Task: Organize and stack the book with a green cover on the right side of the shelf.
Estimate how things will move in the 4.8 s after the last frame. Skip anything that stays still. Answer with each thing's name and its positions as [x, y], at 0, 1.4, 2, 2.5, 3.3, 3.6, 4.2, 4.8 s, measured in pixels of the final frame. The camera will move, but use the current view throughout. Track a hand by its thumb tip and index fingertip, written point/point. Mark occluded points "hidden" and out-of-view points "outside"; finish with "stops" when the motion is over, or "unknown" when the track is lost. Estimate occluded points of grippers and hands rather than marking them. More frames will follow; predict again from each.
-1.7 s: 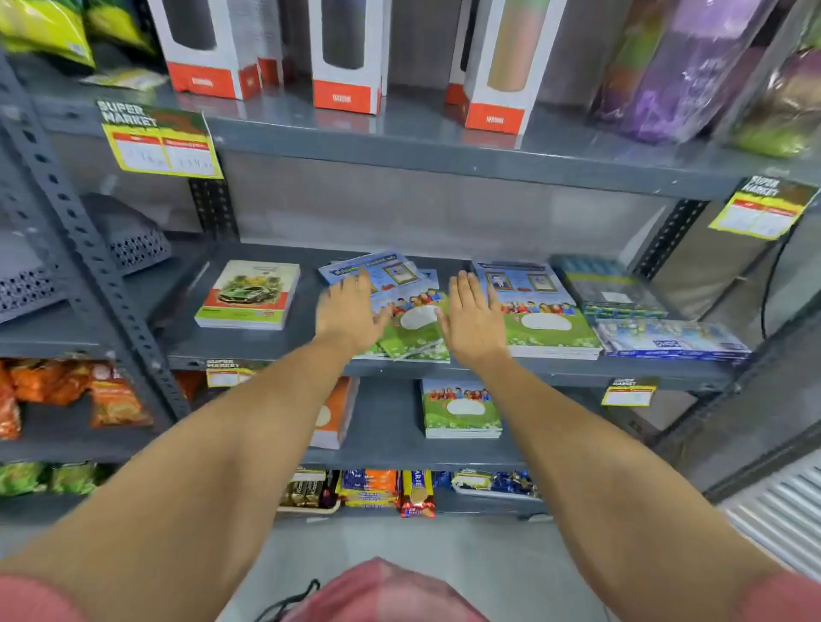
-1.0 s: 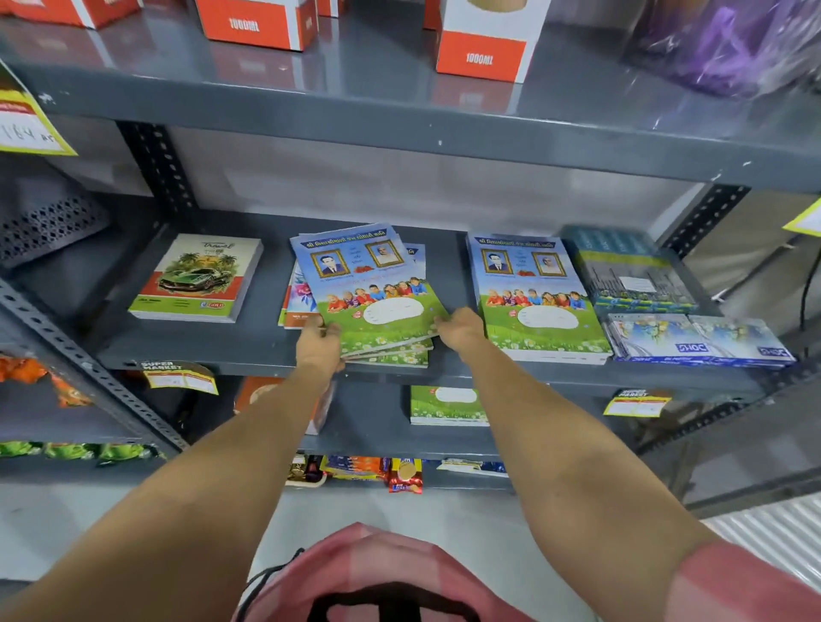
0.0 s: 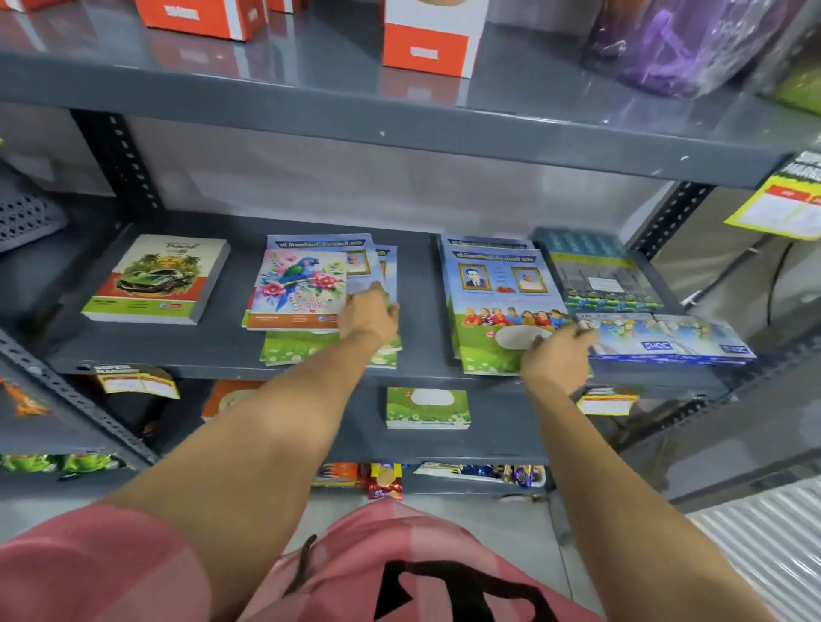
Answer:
green and blue notebook: [505, 308] [545, 314] [545, 314] hidden hidden hidden hidden hidden
green and blue notebook: [351, 276] [322, 297] [433, 267] [503, 316] [517, 315] stops
green and blue notebook: [387, 285] [387, 285] [387, 285] [387, 285] [387, 285] [387, 285] [335, 299] [376, 245]
car cover notebook: hidden hidden [293, 290] [293, 290] [236, 259] [166, 283] stops
left hand: [386, 302]/[372, 294] [264, 316]/[252, 315] [392, 274]/[386, 288] [423, 316]/[419, 319] [181, 282]/[184, 272] [105, 316]/[103, 312] [298, 325]/[274, 322] [331, 253]/[342, 262]
right hand: [523, 338]/[544, 336] [357, 307]/[384, 311] [492, 297]/[511, 297] [537, 326]/[561, 320] [267, 287]/[283, 285] [197, 306]/[213, 317] [368, 330]/[403, 330] [425, 266]/[461, 275]

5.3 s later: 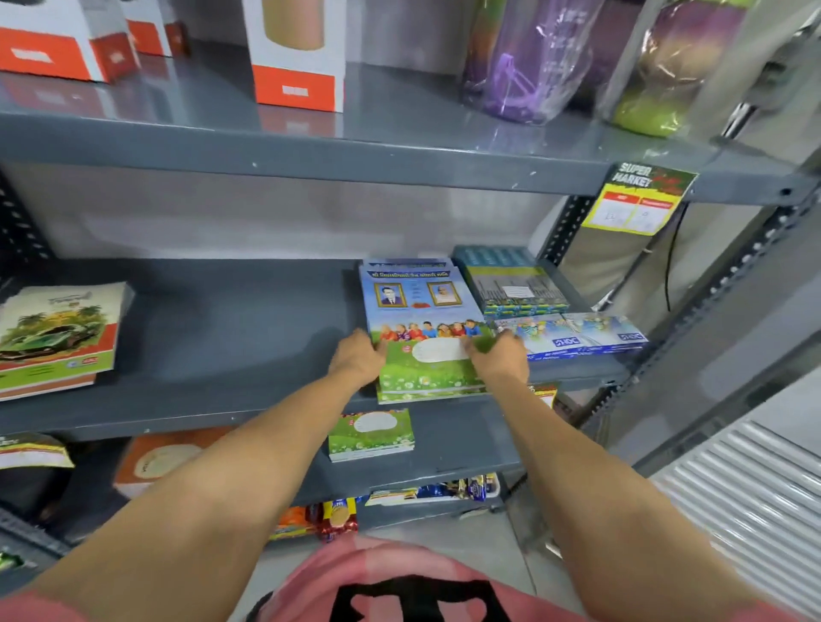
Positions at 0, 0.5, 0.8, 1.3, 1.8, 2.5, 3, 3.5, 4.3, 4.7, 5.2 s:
green and blue notebook: [423, 326] [430, 330] [429, 321] [428, 312] [427, 311] [428, 309] [427, 312] [431, 311] [414, 312] [413, 314] [408, 314]
left hand: [383, 341]/[364, 347] [381, 304]/[381, 325] [378, 300]/[396, 321] [412, 314]/[375, 324] [427, 384]/[371, 314] [417, 381]/[383, 354] [417, 380]/[383, 360] [450, 390]/[421, 314] [461, 371]/[441, 293] [460, 367]/[452, 291] [460, 368]/[436, 292]
right hand: [465, 338]/[499, 343] [483, 375]/[460, 384] [470, 354]/[445, 370] [469, 332]/[469, 355] [467, 381]/[499, 313] [464, 373]/[490, 345] [472, 375]/[493, 349] [484, 312]/[515, 332] [422, 264]/[433, 251] [412, 252]/[420, 269] [420, 244]/[425, 248]

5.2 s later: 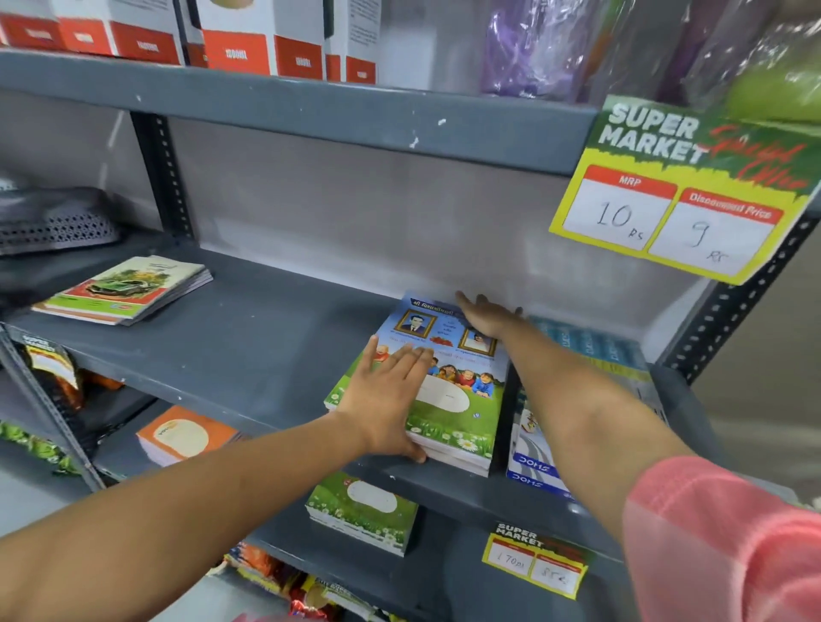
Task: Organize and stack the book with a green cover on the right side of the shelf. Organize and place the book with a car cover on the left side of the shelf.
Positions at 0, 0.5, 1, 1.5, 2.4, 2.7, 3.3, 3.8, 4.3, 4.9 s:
green and blue notebook: [434, 375] [433, 374] [438, 376] [437, 376] [468, 383] stops
car cover notebook: [123, 286] [123, 286] [123, 286] [123, 286] [123, 286] [119, 278] [143, 291] [139, 284] [153, 292] [147, 291]
left hand: [431, 453]/[433, 341] [374, 446]/[357, 361] [378, 446]/[357, 387] [356, 336]/[381, 371] [120, 329]/[122, 300] [73, 324]/[71, 257] [68, 322]/[97, 284] [82, 318]/[101, 266] [99, 323]/[108, 258] [100, 324]/[103, 249]
right hand: [458, 292]/[480, 304] [415, 454]/[499, 394] [428, 460]/[511, 415] [496, 398]/[500, 424] [197, 336]/[275, 326] [121, 313]/[205, 272] [83, 320]/[152, 300] [110, 296]/[153, 299] [146, 251]/[190, 266] [142, 234]/[167, 259]

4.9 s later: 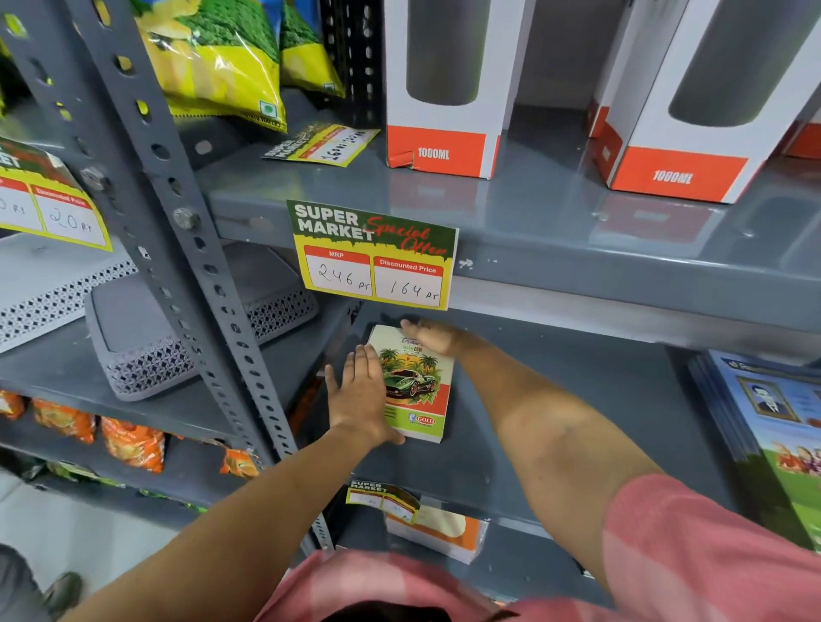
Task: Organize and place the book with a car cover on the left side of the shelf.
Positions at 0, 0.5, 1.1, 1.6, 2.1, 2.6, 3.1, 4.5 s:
green and blue notebook: [782, 442] [782, 442] [782, 442] [782, 442] [782, 442] [782, 442] [802, 458] [661, 425]
car cover notebook: [410, 382] [402, 379] [401, 378] [434, 387] [508, 401] [520, 407] [528, 410] [528, 410]
left hand: [406, 443]/[364, 344] [373, 349]/[353, 363] [362, 370]/[357, 369] [396, 382]/[399, 390] [465, 398]/[464, 400] [573, 384]/[543, 369] [809, 488]/[769, 466] [676, 464]/[637, 443]
right hand: [401, 319]/[407, 334] [447, 364]/[439, 391] [439, 387]/[435, 400] [480, 401]/[472, 410] [556, 413]/[546, 425] [727, 404]/[726, 437] outside [775, 453]/[768, 466]

